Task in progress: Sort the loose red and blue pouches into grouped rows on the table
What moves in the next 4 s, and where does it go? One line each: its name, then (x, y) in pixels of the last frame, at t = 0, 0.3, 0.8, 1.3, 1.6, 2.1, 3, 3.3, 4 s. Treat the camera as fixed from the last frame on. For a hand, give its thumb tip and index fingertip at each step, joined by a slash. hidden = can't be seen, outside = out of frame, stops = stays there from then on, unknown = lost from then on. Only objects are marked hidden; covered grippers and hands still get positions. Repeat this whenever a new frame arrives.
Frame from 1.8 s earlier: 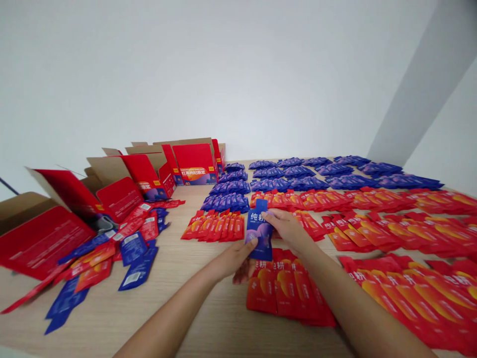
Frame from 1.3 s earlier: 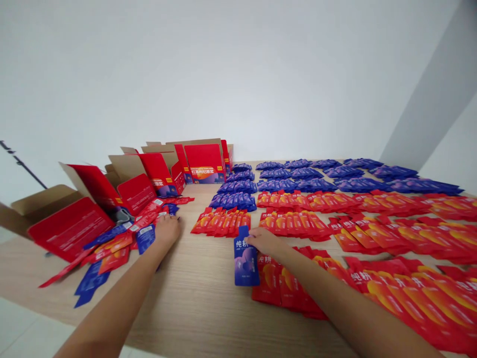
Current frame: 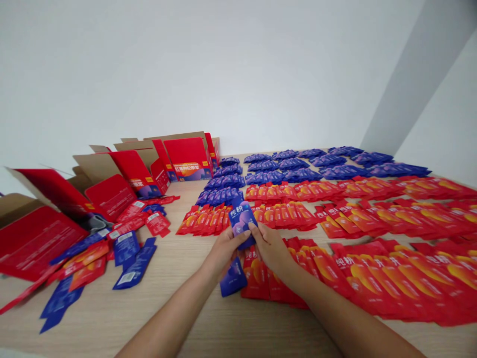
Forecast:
blue pouch: (243, 222) (246, 228) (255, 250) (226, 270) (223, 267) (218, 276) stops
blue pouch: (136, 266) (136, 266) (136, 266) (136, 266) (121, 282) (153, 249) (238, 253) (222, 237) (233, 260)
left hand: (254, 233)/(248, 236) (256, 243)/(249, 247) (241, 232)/(240, 265) (177, 238)/(170, 239) (153, 251)/(153, 247) (155, 247)/(155, 251) (244, 252)/(238, 268) (230, 238)/(224, 257) (222, 246)/(213, 274)
right hand: (248, 224)/(253, 241) (248, 221)/(251, 227) (253, 221)/(257, 235) (230, 256)/(228, 244) (227, 298)/(213, 276) (210, 291)/(212, 259) (244, 221)/(248, 228) (229, 232)/(236, 245) (238, 249)/(234, 242)

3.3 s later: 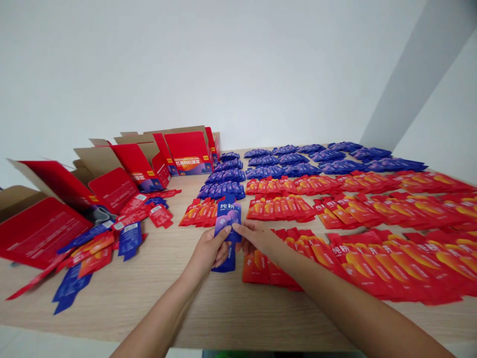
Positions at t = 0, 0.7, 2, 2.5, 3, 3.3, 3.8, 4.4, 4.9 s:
blue pouch: (228, 220) (236, 245) (224, 258) stops
blue pouch: (130, 239) (130, 239) (218, 239) (237, 214) (251, 232) (239, 249) (235, 253) (237, 248) (237, 248)
left hand: (233, 226)/(226, 244) (225, 235)/(216, 260) (211, 234)/(202, 235) (254, 234)/(249, 251) (251, 254)/(229, 265) (239, 255)/(222, 275) unknown
right hand: (231, 220)/(238, 234) (239, 238)/(236, 232) (229, 233)/(229, 236) (246, 224)/(251, 234) (244, 216)/(248, 211) (243, 233)/(242, 222) (243, 252)/(238, 238) (238, 255)/(234, 245) (239, 256)/(235, 248)

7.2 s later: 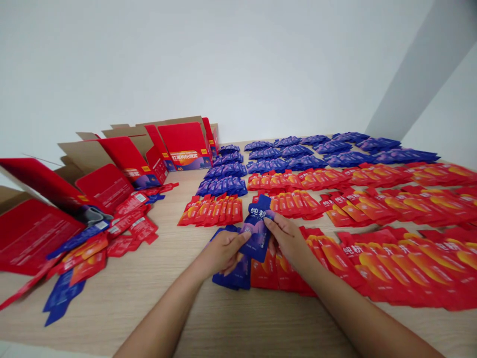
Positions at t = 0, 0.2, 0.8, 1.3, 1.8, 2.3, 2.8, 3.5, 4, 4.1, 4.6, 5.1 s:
blue pouch: (256, 230) (245, 253) (221, 260) (233, 264) (233, 264) (233, 264) (233, 264) (233, 264) (233, 264) (233, 264) hidden hidden
blue pouch: (155, 198) (155, 198) (155, 198) (173, 197) (190, 196) (249, 214) (249, 236) (239, 261) (241, 266) (241, 266) (241, 266) hidden
blue pouch: hidden hidden hidden hidden hidden (144, 193) (144, 193) (144, 184) (144, 181) (147, 179) (231, 219) (241, 234)
left hand: (250, 233)/(238, 256) (231, 219)/(225, 241) (162, 207)/(164, 203) (156, 202)/(161, 195) (181, 187)/(177, 177) (257, 231)/(252, 234) (247, 241)/(230, 257) (162, 199)/(159, 195) (153, 190)/(156, 183) (148, 183)/(149, 175) (226, 211)/(222, 201) (253, 240)/(242, 237)
right hand: (260, 219)/(262, 230) (251, 236)/(253, 242) (240, 265)/(239, 237) (246, 261)/(237, 252) (246, 241)/(245, 220) (254, 228)/(256, 240) (256, 228)/(258, 231) (249, 261)/(240, 248) (248, 256)/(239, 251) (248, 256)/(238, 251) (243, 243)/(239, 233) (252, 235)/(255, 252)

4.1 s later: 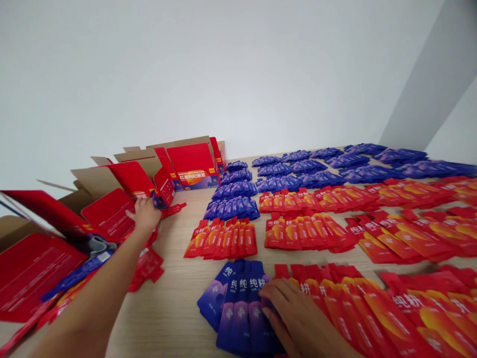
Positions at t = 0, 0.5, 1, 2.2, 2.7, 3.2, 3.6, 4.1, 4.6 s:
blue pouch: (155, 203) (253, 270) (266, 289) (252, 291) (249, 289) (249, 289) (249, 289) hidden hidden
blue pouch: (78, 274) (78, 274) (78, 274) (78, 274) (93, 245) (127, 235) (156, 227) (271, 305) (274, 276)
left hand: (156, 207)/(158, 198) (242, 251)/(236, 235) (278, 292)/(261, 281) (127, 245)/(116, 245) (114, 245)/(117, 246) unknown
right hand: (270, 307)/(257, 297) (266, 296)/(258, 276) (276, 282)/(280, 305) (271, 301)/(269, 288) (268, 305)/(265, 288) (270, 304)/(267, 286) (272, 288)/(268, 273) (286, 276)/(292, 285) (276, 296)/(278, 298)

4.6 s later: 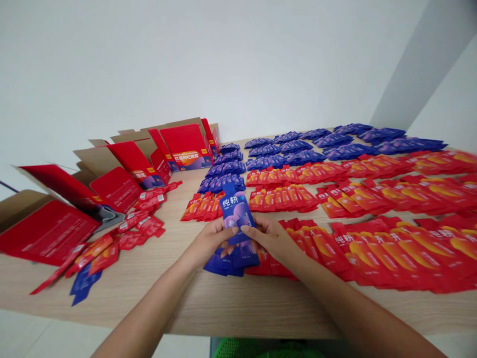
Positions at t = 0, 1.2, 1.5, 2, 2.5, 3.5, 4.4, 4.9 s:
blue pouch: (236, 213) (246, 243) hidden hidden hidden hidden hidden hidden
stack of blue pouches: hidden (225, 247) (228, 248) (224, 254) (219, 255) (214, 245) (203, 242) (210, 244)
left hand: (243, 229)/(238, 234) (229, 230)/(229, 234) (237, 240)/(234, 237) (230, 251)/(226, 239) (223, 254)/(215, 241) (214, 257)/(215, 232) (198, 258)/(205, 235) (197, 261)/(207, 231)
right hand: (240, 229)/(244, 234) (246, 240)/(249, 247) (245, 243)/(249, 245) (236, 249)/(241, 245) (231, 250)/(232, 249) (215, 259)/(225, 223) (203, 256)/(211, 221) (214, 258)/(222, 219)

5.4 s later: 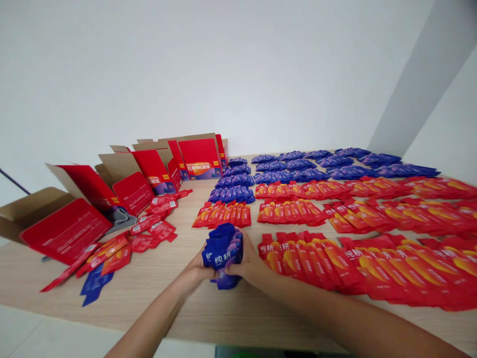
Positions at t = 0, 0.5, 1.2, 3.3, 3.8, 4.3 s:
stack of blue pouches: (224, 255) (223, 257) (220, 251) (201, 183) stops
right hand: (227, 269)/(232, 230) (217, 276)/(225, 237) (219, 270)/(224, 235) unknown

